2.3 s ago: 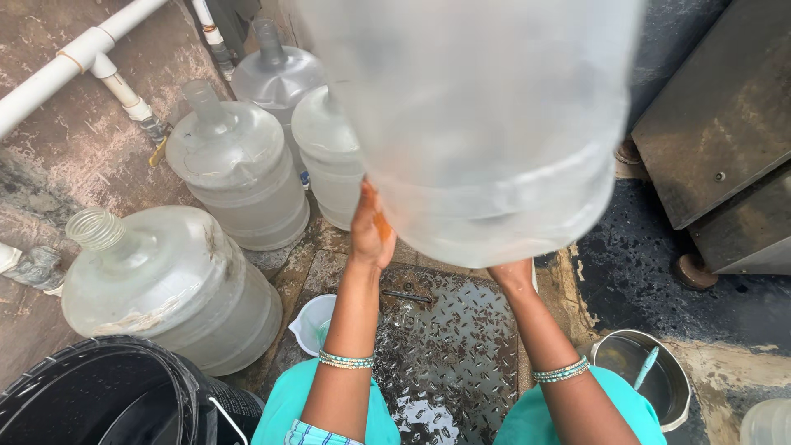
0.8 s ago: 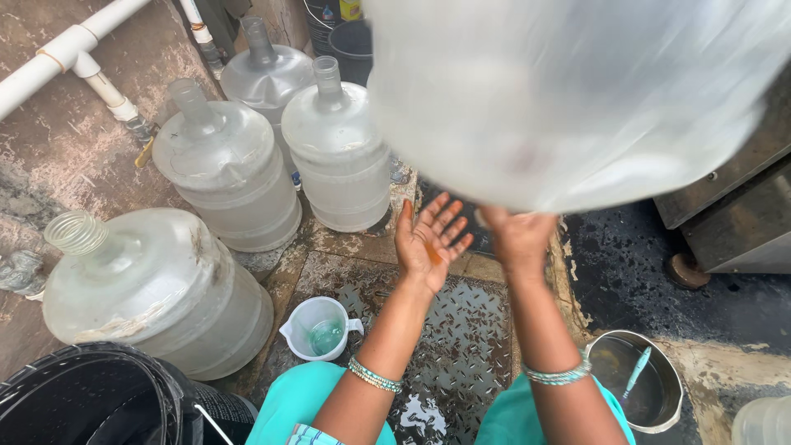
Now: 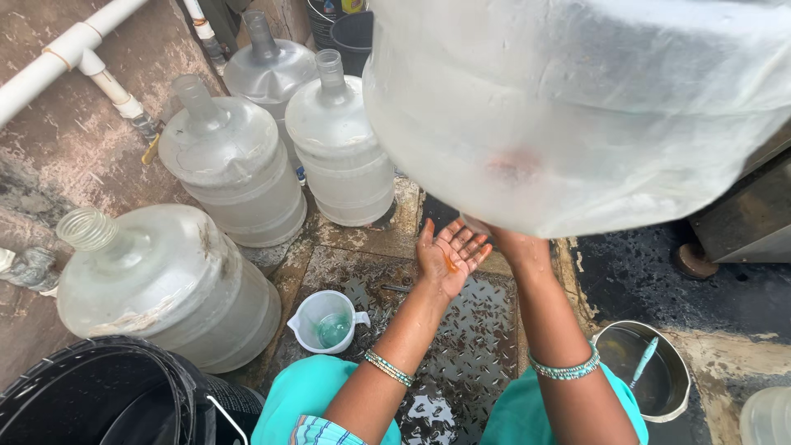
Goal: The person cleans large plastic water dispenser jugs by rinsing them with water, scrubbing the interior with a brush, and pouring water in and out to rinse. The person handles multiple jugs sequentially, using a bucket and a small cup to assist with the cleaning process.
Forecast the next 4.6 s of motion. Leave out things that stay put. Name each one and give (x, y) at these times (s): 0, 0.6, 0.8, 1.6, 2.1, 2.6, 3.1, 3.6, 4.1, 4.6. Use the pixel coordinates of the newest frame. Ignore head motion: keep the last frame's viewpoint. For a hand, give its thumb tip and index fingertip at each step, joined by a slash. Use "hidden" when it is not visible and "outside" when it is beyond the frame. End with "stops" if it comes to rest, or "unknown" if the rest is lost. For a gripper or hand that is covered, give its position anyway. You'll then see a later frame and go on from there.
large translucent water jug: (569, 105) (465, 133) (481, 90) (541, 104) (528, 89) (455, 98) (514, 107) (499, 111) (495, 91) (460, 95)
left hand: (426, 218)/(460, 216) (423, 218)/(456, 212) (420, 220)/(454, 213) (427, 218)/(464, 219) (430, 222)/(467, 217) (443, 221)/(478, 222) (432, 218)/(460, 213) (425, 225)/(450, 222) (430, 228)/(452, 226) (441, 219)/(459, 216)
right hand: (483, 189)/(492, 179) (439, 215)/(451, 205) (470, 195)/(479, 185) (462, 202)/(471, 194) (447, 215)/(460, 207) (440, 225)/(457, 216) (435, 224)/(455, 208) (439, 216)/(465, 199) (434, 209)/(466, 185) (447, 215)/(463, 205)

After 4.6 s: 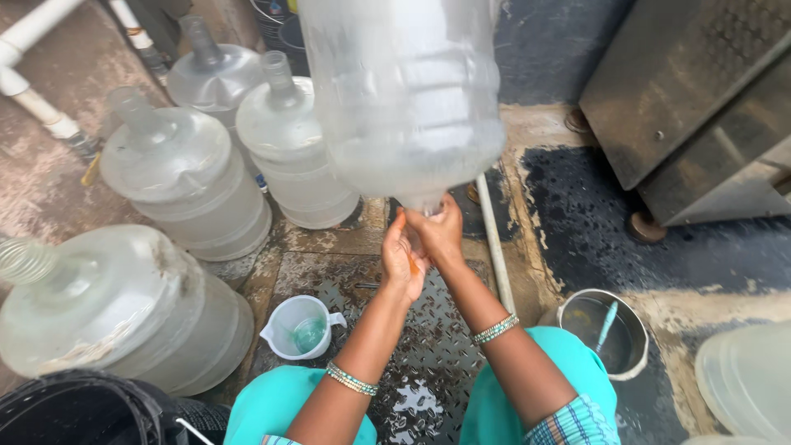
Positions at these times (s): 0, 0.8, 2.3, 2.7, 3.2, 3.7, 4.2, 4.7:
large translucent water jug: (405, 93) (732, 198) (766, 404) (786, 410) stops
large translucent water jug: (294, 151) (294, 151) (294, 151) (294, 151) (294, 151) (294, 151) (294, 151) (345, 152)
left hand: (399, 220)/(419, 214) (751, 217)/(757, 163) outside (640, 319)/(642, 293) (308, 257)/(282, 215) (257, 177)/(217, 137) (334, 104)/(294, 63) (358, 126)/(336, 125)
right hand: (405, 215)/(421, 203) (750, 165)/(684, 150) outside outside (570, 288)/(565, 277) (496, 259)/(502, 233) (444, 290)/(444, 265) (453, 299)/(452, 275)

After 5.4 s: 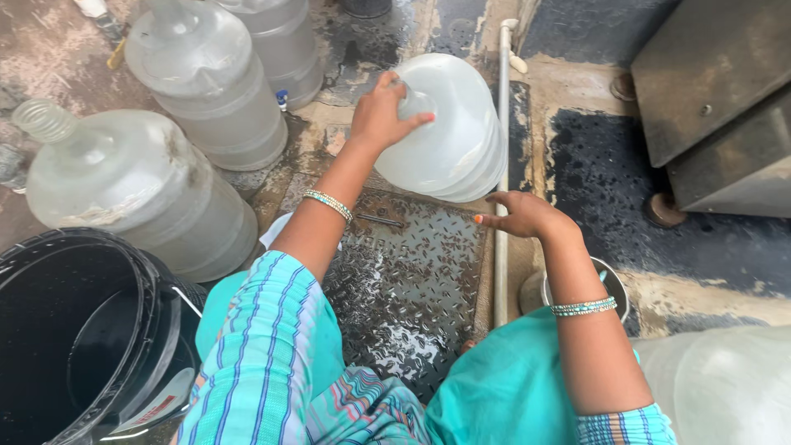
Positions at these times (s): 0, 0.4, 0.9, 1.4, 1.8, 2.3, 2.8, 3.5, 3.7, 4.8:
large translucent water jug: (440, 127) (449, 151) (431, 210) (456, 211) (479, 213) (467, 195) (466, 190) (483, 200) (482, 200) (472, 182)
left hand: (425, 118)/(403, 98) (436, 111)/(421, 112) (442, 138)/(444, 116) unknown
right hand: (480, 222)/(494, 198) (546, 214)/(561, 207) (561, 235)/(574, 224) (594, 258)/(598, 255) (563, 276)/(569, 271) (546, 274)/(571, 282) (546, 266)/(560, 277) (607, 265)/(602, 257) (608, 268)/(604, 261) (612, 273)/(614, 264)

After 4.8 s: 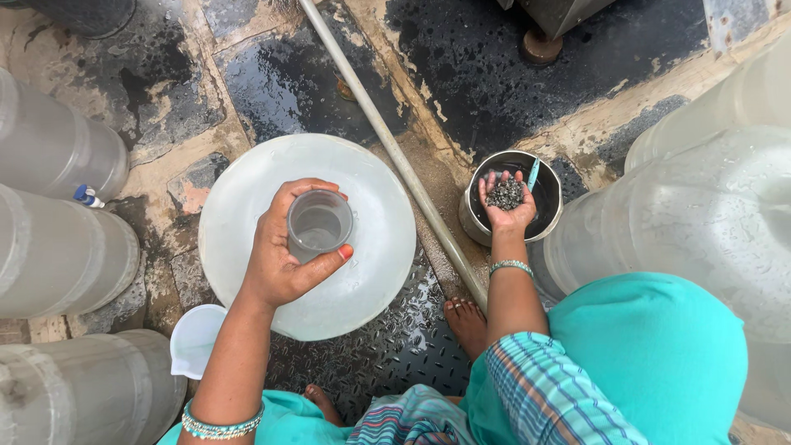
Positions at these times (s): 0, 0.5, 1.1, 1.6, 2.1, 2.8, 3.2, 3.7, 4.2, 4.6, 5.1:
large translucent water jug: (307, 235) (337, 253) (331, 275) (325, 276) (313, 279) (298, 264) (274, 251) (248, 229) (253, 230) (255, 228) (274, 226)
handful of dark gravel: (506, 194) (534, 160) (499, 165) (484, 165) (452, 158) hidden hidden hidden hidden hidden hidden
left hand: (350, 252)/(331, 195) (451, 213)/(427, 158) (477, 223)/(458, 170) (469, 223)/(445, 165) (453, 222)/(425, 160) (403, 202)/(368, 149) (332, 204)/(295, 157) (273, 214)/(232, 171) (293, 225)/(256, 176) (297, 220)/(263, 172) (332, 226)/(307, 171)
right hand: (525, 186)/(521, 177) (557, 147)/(558, 137) (554, 130)/(519, 130) (528, 124)/(491, 138) (511, 109)/(441, 134) outside/(478, 26) (494, 163)/(487, 180) (479, 198)/(492, 184) (486, 223)/(486, 213) (471, 222)/(482, 224) (468, 202)/(467, 205)

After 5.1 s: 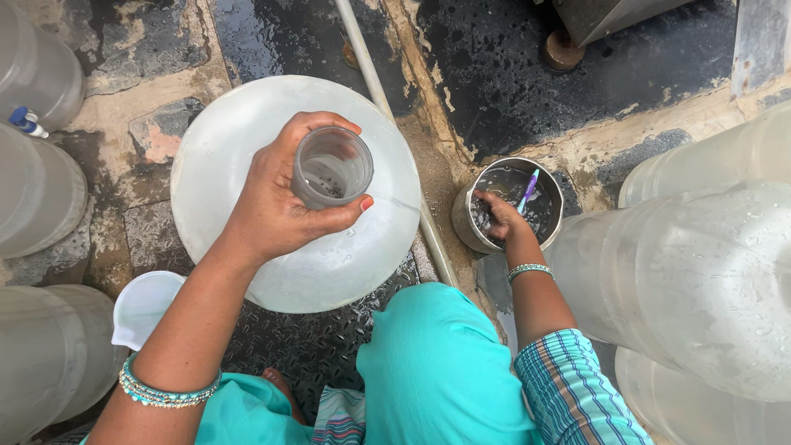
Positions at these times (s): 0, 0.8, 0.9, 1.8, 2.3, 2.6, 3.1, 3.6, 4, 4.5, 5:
large translucent water jug: (294, 194) (359, 192) (367, 192) (373, 225) (375, 230) (373, 226) (370, 223) (354, 204) (298, 225) (186, 309) (205, 295)
teal and purple toothbrush: (528, 192) (528, 192) (528, 192) (528, 192) (528, 192) (528, 192) (528, 192) (528, 192) (523, 210) (528, 204) (282, 176)
handful of dark gravel: hidden (518, 201) (517, 205) (594, 165) (595, 166) (607, 165) hidden hidden hidden hidden hidden
left hand: (365, 205)/(347, 131) (456, 188)/(449, 118) (479, 182)/(475, 114) (551, 213)/(557, 145) (553, 211)/(553, 146) (549, 211)/(549, 146) (542, 209)/(554, 148) (494, 197)/(498, 129) (381, 202)/(359, 138) (186, 236)/(117, 172) (226, 240)/(181, 176)
right hand: (477, 193)/(474, 195) (532, 186)/(525, 182) (533, 185)/(525, 184) (655, 137)/(623, 131) (640, 134)/(607, 132) (667, 148)/(605, 134) (650, 130)/(619, 140) (465, 218)/(474, 189) (504, 210)/(527, 203) (523, 180)/(543, 161) (352, 84)/(365, 75)

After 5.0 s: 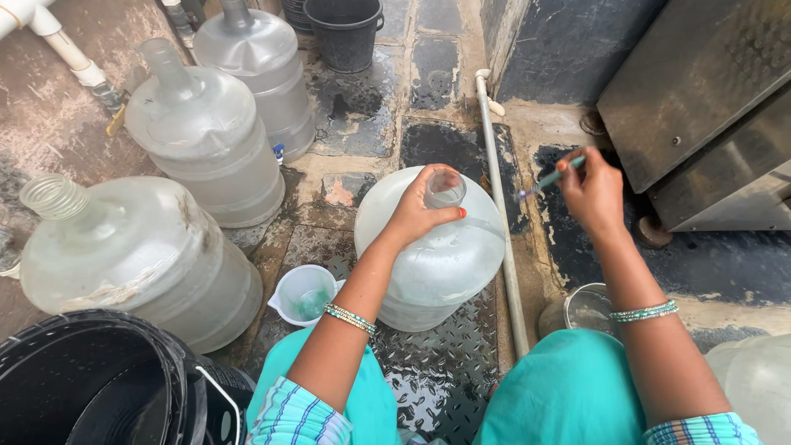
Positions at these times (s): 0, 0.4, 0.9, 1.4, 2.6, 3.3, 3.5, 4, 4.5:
large translucent water jug: (428, 245) (427, 240) (425, 233) (430, 230) (443, 238) (445, 235) stops
teal and purple toothbrush: (550, 178) (473, 133) (453, 151) (456, 142) (472, 157) (509, 139) (473, 162) (487, 150) (502, 140)
left hand: (462, 215)/(454, 177) (456, 200)/(453, 167) (461, 177)/(457, 164) (455, 177)/(462, 168) (476, 224)/(467, 173) stops
right hand: (562, 163)/(569, 161) (489, 111)/(504, 98) (453, 146)/(473, 141) (508, 143)/(511, 134) (464, 136)/(471, 155) (522, 111)/(517, 134) (471, 139)/(476, 155) (502, 122)/(500, 146) (519, 109)/(517, 129)

